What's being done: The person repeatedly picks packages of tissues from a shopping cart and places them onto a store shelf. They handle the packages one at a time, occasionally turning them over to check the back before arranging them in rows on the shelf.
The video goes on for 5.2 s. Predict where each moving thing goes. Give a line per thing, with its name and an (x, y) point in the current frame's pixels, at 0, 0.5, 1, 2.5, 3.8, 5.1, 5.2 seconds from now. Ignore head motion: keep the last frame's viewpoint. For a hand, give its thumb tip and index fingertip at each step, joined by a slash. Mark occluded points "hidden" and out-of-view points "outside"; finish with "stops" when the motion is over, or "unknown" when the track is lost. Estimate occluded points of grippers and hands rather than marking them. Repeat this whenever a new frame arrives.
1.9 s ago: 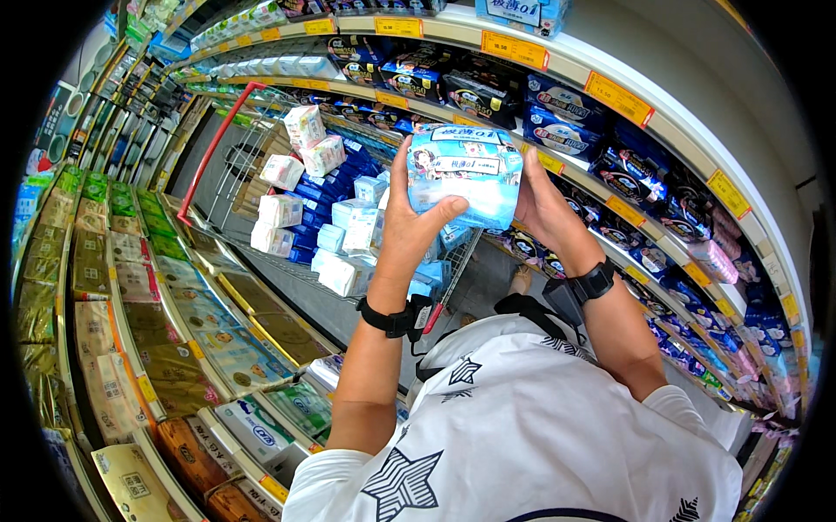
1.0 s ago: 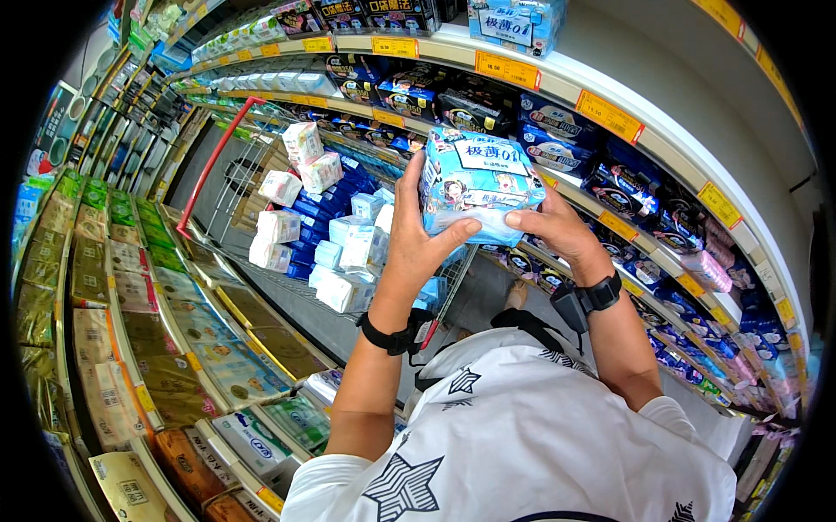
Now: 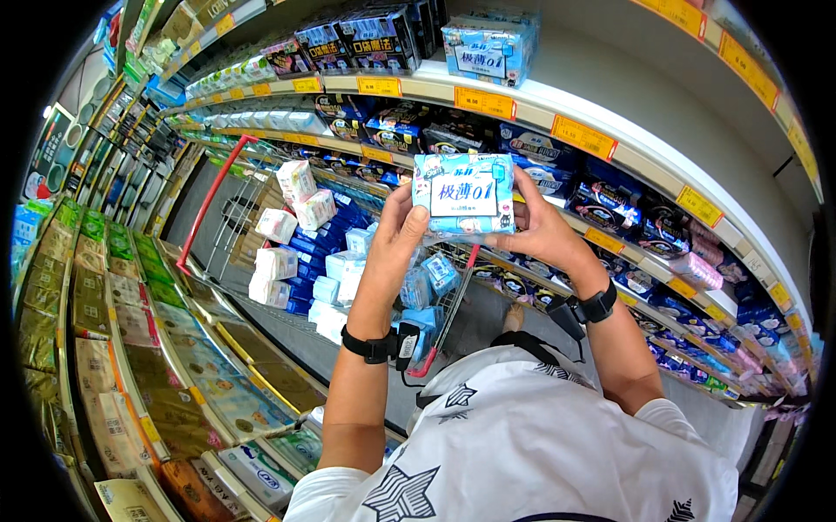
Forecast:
light blue tissue pack: (464, 196) (460, 133) (465, 64) (478, 55) stops
left hand: (426, 211)/(417, 185) (415, 146)/(415, 112) (429, 66)/(414, 57) (462, 32)/(450, 35) (479, 55)/(472, 33) (454, 54)/(448, 37) (454, 52)/(449, 38)
right hand: (487, 243)/(500, 162) (490, 182)/(517, 90) (487, 112)/(523, 32) (505, 74)/(524, 55) stops

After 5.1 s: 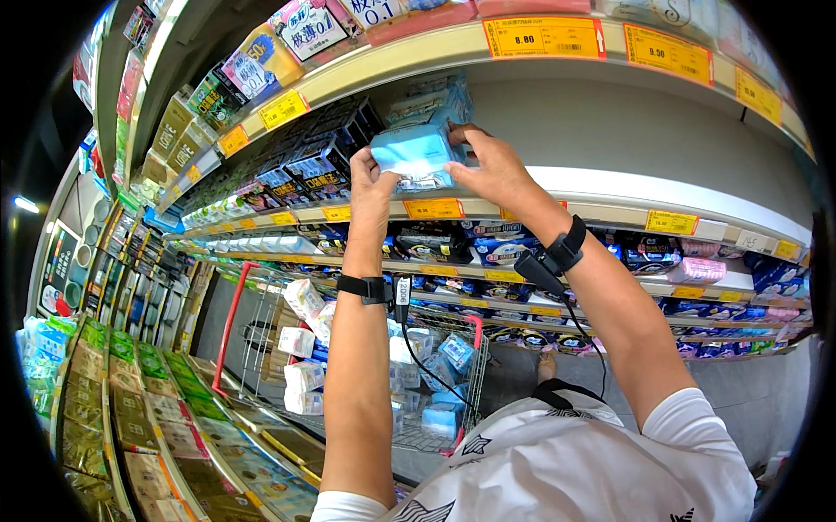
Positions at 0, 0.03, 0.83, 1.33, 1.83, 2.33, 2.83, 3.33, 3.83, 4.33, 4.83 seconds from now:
light blue tissue pack: (415, 157) (417, 157) (421, 152) (422, 150) (421, 153) (417, 144) (420, 157) (419, 160) (417, 188) stops
left hand: (393, 166)/(385, 147) (393, 164)/(386, 149) (385, 136)/(389, 148) (391, 138)/(386, 127) (399, 140)/(388, 130) (381, 125)/(371, 120) (378, 136)/(374, 140) (400, 142)/(373, 139) (382, 294)/(380, 288) (433, 391)/(424, 390) (437, 412)/(436, 410)
right hand: (441, 164)/(452, 141) (442, 166)/(453, 142) (454, 170)/(461, 150) (440, 164)/(446, 127) (447, 168)/(446, 134) (447, 163)/(446, 117) (450, 141)/(462, 134) (450, 158)/(460, 151) (474, 299)/(468, 291) (496, 353)/(492, 348) (494, 349)/(493, 348)

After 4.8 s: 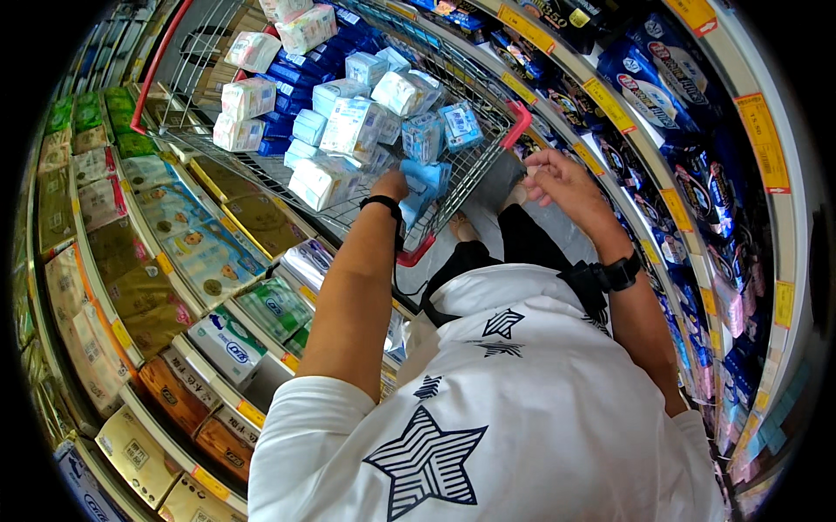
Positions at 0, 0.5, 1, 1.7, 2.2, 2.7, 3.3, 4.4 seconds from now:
light blue tissue pack: (414, 202) (423, 196) (417, 185) (390, 215) (376, 200) (419, 203) (397, 262) (396, 369)
left hand: (399, 182)/(398, 178) (403, 171)/(404, 169) (379, 139)/(382, 140) (379, 151)/(376, 101) (364, 126)/(382, 108) (367, 120)/(401, 120) (355, 111)/(398, 95) (358, 103)/(385, 77)
right hand: (534, 172)/(528, 166) (533, 173)/(526, 168) (477, 165)/(492, 103) (499, 100)/(437, 133) (495, 118)/(458, 122) (514, 114)/(475, 138) (468, 187)/(477, 117) (472, 233)/(497, 139)

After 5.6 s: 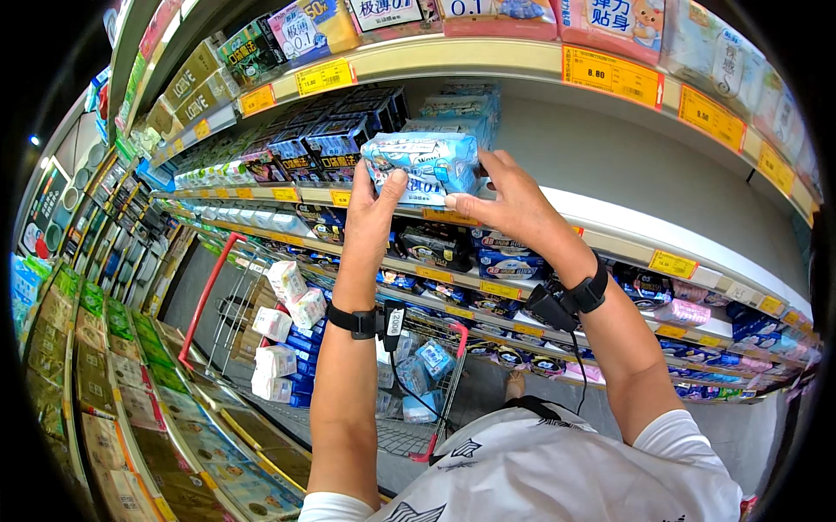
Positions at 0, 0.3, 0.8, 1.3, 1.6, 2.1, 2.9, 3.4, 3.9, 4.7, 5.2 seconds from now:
light blue tissue pack: (421, 167) (425, 160) (430, 157) (434, 158) (434, 159) (439, 158) hidden hidden hidden hidden hidden
left hand: (401, 171)/(393, 152) (411, 160)/(398, 145) (414, 156)/(399, 139) (417, 146)/(407, 145) (422, 145)/(403, 146) (428, 156)/(398, 133) (398, 368)/(391, 369) (412, 379)/(406, 375) (410, 378)/(407, 374) (402, 369)/(401, 370) (382, 369)/(388, 369)
right hand: (450, 202)/(474, 157) (453, 192)/(478, 155) (456, 177)/(481, 137) (454, 167)/(475, 135) (448, 166)/(475, 140) (455, 163)/(482, 150) (458, 352)/(456, 343) (475, 351)/(473, 346) (475, 354)/(473, 350) (462, 352)/(462, 347) (438, 338)/(431, 341)

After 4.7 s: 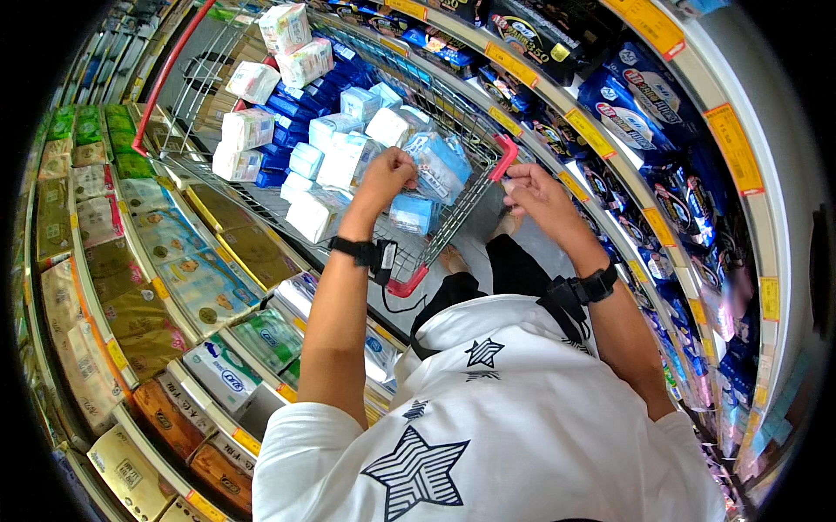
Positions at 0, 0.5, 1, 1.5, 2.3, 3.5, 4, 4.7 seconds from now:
light blue tissue pack: (436, 166) (453, 186) (448, 201) (429, 190) (443, 178) (469, 144) (661, 47) hidden
left hand: (412, 169)/(409, 169) (395, 174)/(401, 174) (411, 172)/(408, 137) (387, 157)/(408, 151) (390, 182)/(396, 140) (415, 167)/(407, 107) outside unknown
right hand: (507, 184)/(506, 174) (494, 157)/(472, 151) (505, 149)/(453, 177) (487, 159)/(458, 161) (514, 131)/(468, 149) (554, 144)/(498, 152) (754, 165)/(699, 52) unknown

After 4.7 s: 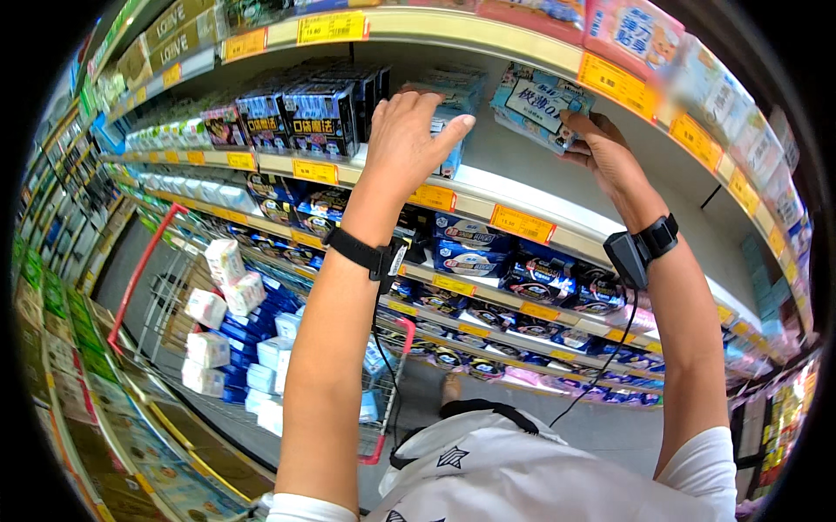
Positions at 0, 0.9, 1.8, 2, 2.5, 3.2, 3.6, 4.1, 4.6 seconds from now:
light blue tissue pack: (539, 107) (487, 56) (471, 53) (472, 53) (457, 54) hidden hidden hidden hidden
left hand: (468, 123)/(440, 100) (470, 135)/(446, 122) (470, 146)/(446, 125) (471, 146)/(448, 126) (472, 144)/(439, 106) (347, 356)/(343, 360) (373, 369)/(370, 376) (374, 374)/(375, 376) (362, 360)/(361, 367)
right hand: (565, 114)/(562, 117) (507, 57)/(511, 53) (481, 54)/(491, 55) (482, 54)/(492, 58) (493, 51)/(498, 52) (421, 329)/(411, 328) (430, 344)/(424, 345) (438, 339)/(434, 342) (420, 348)/(417, 348)

